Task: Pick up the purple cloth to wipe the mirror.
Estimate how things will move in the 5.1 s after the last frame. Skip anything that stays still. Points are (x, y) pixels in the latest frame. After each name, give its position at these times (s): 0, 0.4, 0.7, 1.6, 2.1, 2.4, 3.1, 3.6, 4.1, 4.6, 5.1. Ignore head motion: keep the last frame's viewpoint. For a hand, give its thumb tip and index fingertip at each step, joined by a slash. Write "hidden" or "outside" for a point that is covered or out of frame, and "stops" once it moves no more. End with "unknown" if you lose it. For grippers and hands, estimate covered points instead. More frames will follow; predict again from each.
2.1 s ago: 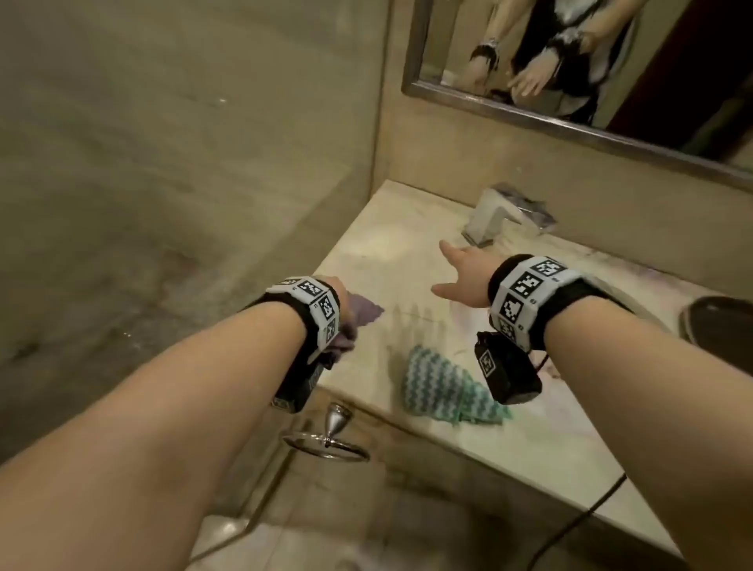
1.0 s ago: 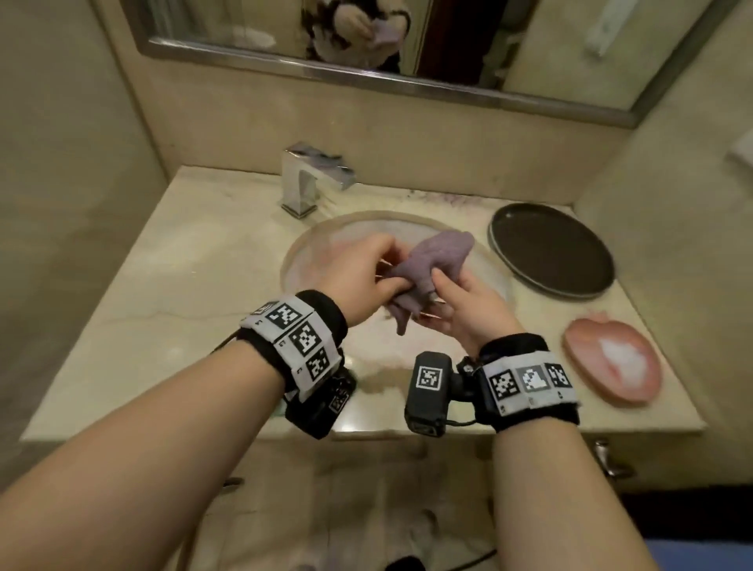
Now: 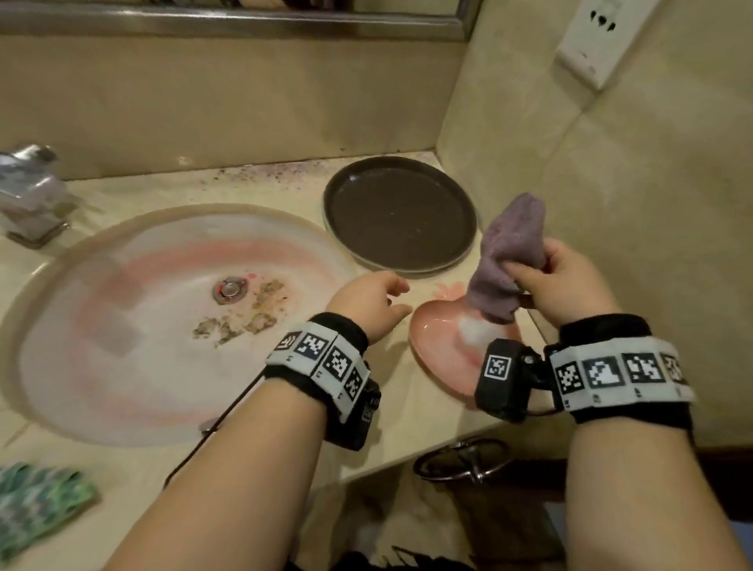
purple cloth: (509, 257) (490, 311) (474, 317) (516, 300) (512, 248) (485, 198) (383, 151) (384, 116) outside hidden hidden
left hand: (411, 301)/(409, 285) (415, 321)/(413, 296) (413, 318)/(417, 300) (410, 318)/(415, 302) (404, 308)/(400, 292) (378, 226)/(393, 232) (371, 118)/(378, 99) (372, 20)/outside outside unknown
right hand: (496, 264)/(498, 255) (495, 316)/(494, 309) (488, 324)/(488, 314) (525, 300)/(516, 287) (513, 263)/(515, 234) (482, 218)/(481, 186) (412, 180)/(391, 145) (439, 98)/(467, 54) outside unknown

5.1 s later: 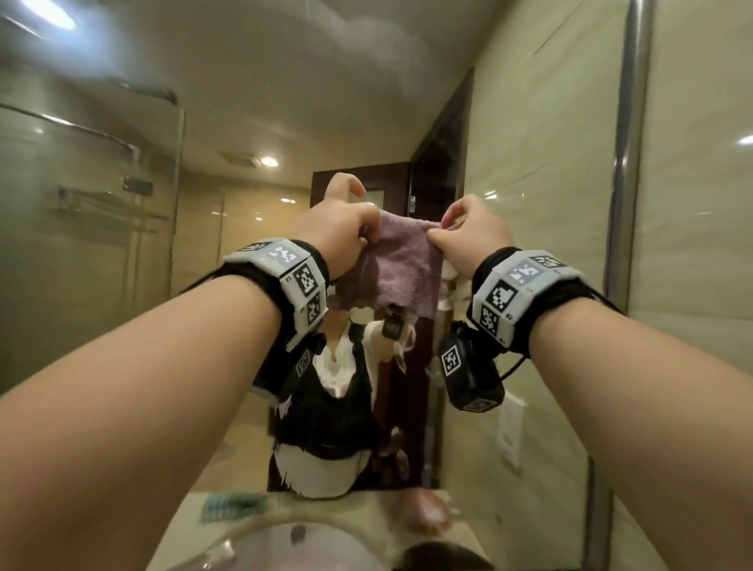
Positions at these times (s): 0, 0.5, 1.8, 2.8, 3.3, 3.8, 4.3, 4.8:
purple cloth: (394, 264) (388, 233) (401, 228) (535, 257) (569, 285) (497, 287) (374, 300) (334, 289)
left hand: (367, 238)/(375, 234) (369, 208)/(373, 196) (392, 264)/(396, 194) (523, 288)/(537, 229) (559, 318)/(567, 256) (488, 324)/(495, 258) (369, 337)/(366, 268) (335, 321)/(325, 257)
right hand: (432, 228)/(440, 221) (405, 255)/(404, 226) (394, 257)/(414, 206) (530, 286)/(551, 246) (566, 312)/(584, 271) (487, 319)/(517, 268) (380, 328)/(388, 273) (346, 315)/(346, 261)

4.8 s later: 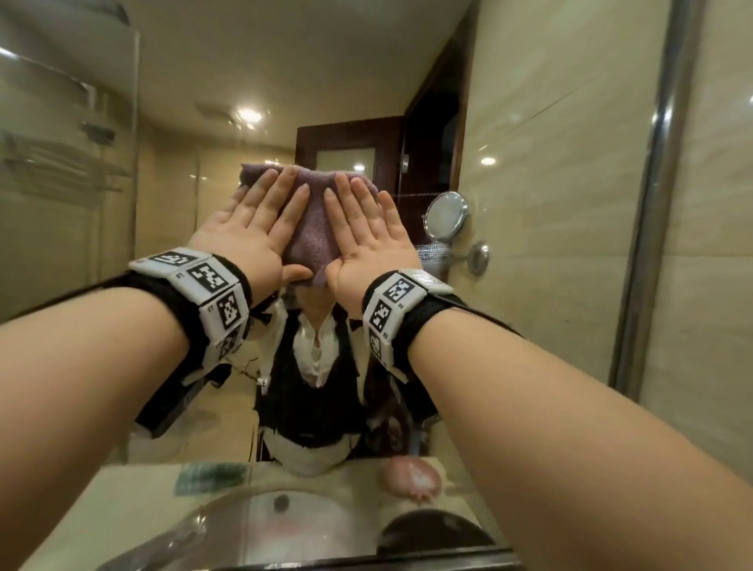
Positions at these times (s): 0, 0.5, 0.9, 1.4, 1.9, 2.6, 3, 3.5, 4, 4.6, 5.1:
purple cloth: (312, 221) (370, 107) (444, 114) (577, 163) (592, 187) (323, 181) (329, 189) (455, 203) (603, 242) (530, 261) (362, 275)
left hand: (313, 263)/(298, 178) (369, 160)/(360, 56) (441, 163)/(441, 62) (571, 201)/(575, 130) (579, 221)/(586, 156) (323, 235)/(308, 136) (329, 242)/(315, 141) (455, 252)/(450, 160) (601, 280)/(601, 211) (527, 303)/(528, 221) (359, 320)/(350, 234)
right hand: (327, 255)/(326, 185) (373, 147)/(386, 68) (448, 145)/(465, 76) (561, 192)/(595, 141) (565, 222)/(611, 167) (320, 221)/(343, 137) (334, 225)/(348, 149) (453, 245)/(475, 171) (586, 275)/(618, 227) (527, 291)/(554, 233) (377, 308)/(381, 237)

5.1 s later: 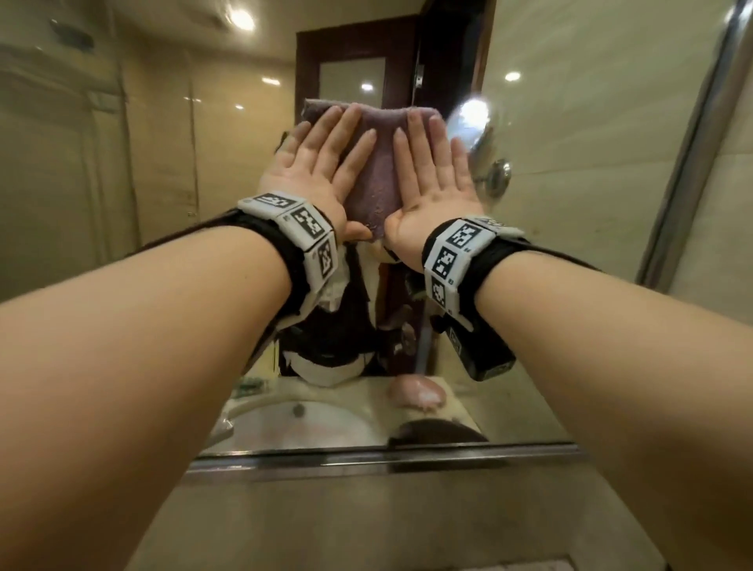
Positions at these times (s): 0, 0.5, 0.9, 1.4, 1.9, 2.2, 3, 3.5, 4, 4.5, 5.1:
purple cloth: (376, 171) (324, 179) (389, 179) (545, 213) (630, 231) (595, 239) (353, 262) (318, 285) (455, 296) (606, 303) (548, 325)
left hand: (373, 222)/(364, 120) (328, 235)/(307, 130) (390, 234)/(377, 129) (541, 252)/(548, 166) (621, 273)/(635, 194) (587, 278)/(603, 202) (356, 302)/(338, 227) (331, 327)/(300, 249) (460, 333)/(447, 263) (600, 342)/(612, 272) (539, 357)/(557, 293)
right hand: (393, 208)/(400, 125) (346, 216)/(344, 134) (406, 214)/(411, 135) (543, 244)/(570, 178) (624, 258)/(651, 206) (598, 271)/(622, 209) (375, 292)/(371, 222) (344, 312)/(331, 245) (474, 323)/(471, 261) (606, 326)/(629, 275) (554, 352)/(577, 300)

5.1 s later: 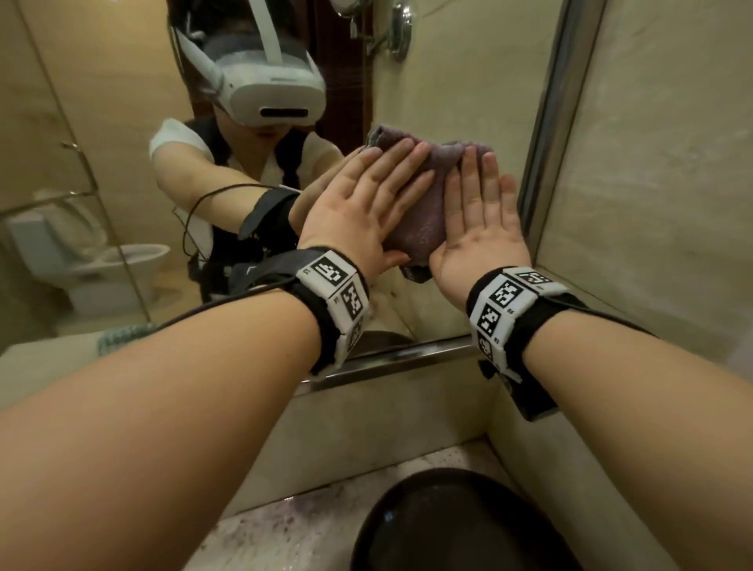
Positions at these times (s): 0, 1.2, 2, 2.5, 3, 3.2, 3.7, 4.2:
purple cloth: (426, 200) (209, 286) (483, 244) (432, 261) (259, 302) (200, 323) (225, 332) (445, 297)
left hand: (418, 242)/(428, 151) (211, 340)/(153, 252) (475, 283)/(484, 210) (418, 294)/(429, 231) (246, 352)/(231, 278) (187, 371)/(163, 302) (219, 378)/(198, 303) (422, 325)/(440, 267)
right hand: (440, 235)/(457, 160) (254, 328)/(249, 255) (482, 275)/(503, 214) (452, 283)/(461, 233) (306, 327)/(279, 267) (260, 340)/(224, 285) (274, 353)/(254, 299) (458, 317)/(465, 267)

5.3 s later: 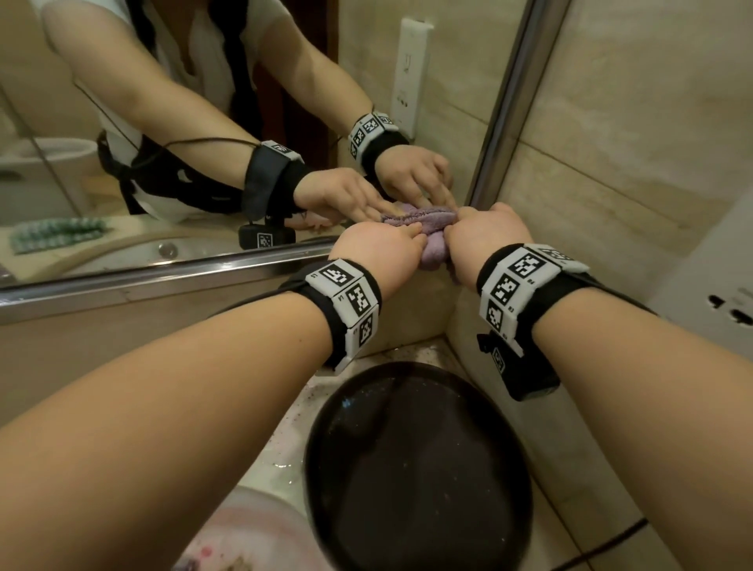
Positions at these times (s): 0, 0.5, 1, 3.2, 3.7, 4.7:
purple cloth: (432, 235) (379, 249) (286, 265) (22, 310) (11, 310) outside
left hand: (409, 246)/(428, 220) (345, 261)/(371, 229) (272, 260)/(271, 237) outside outside outside
right hand: (447, 261)/(445, 246) (394, 290)/(396, 258) (311, 277)/(312, 258) (34, 359)/(55, 307) (21, 358)/(41, 302) outside

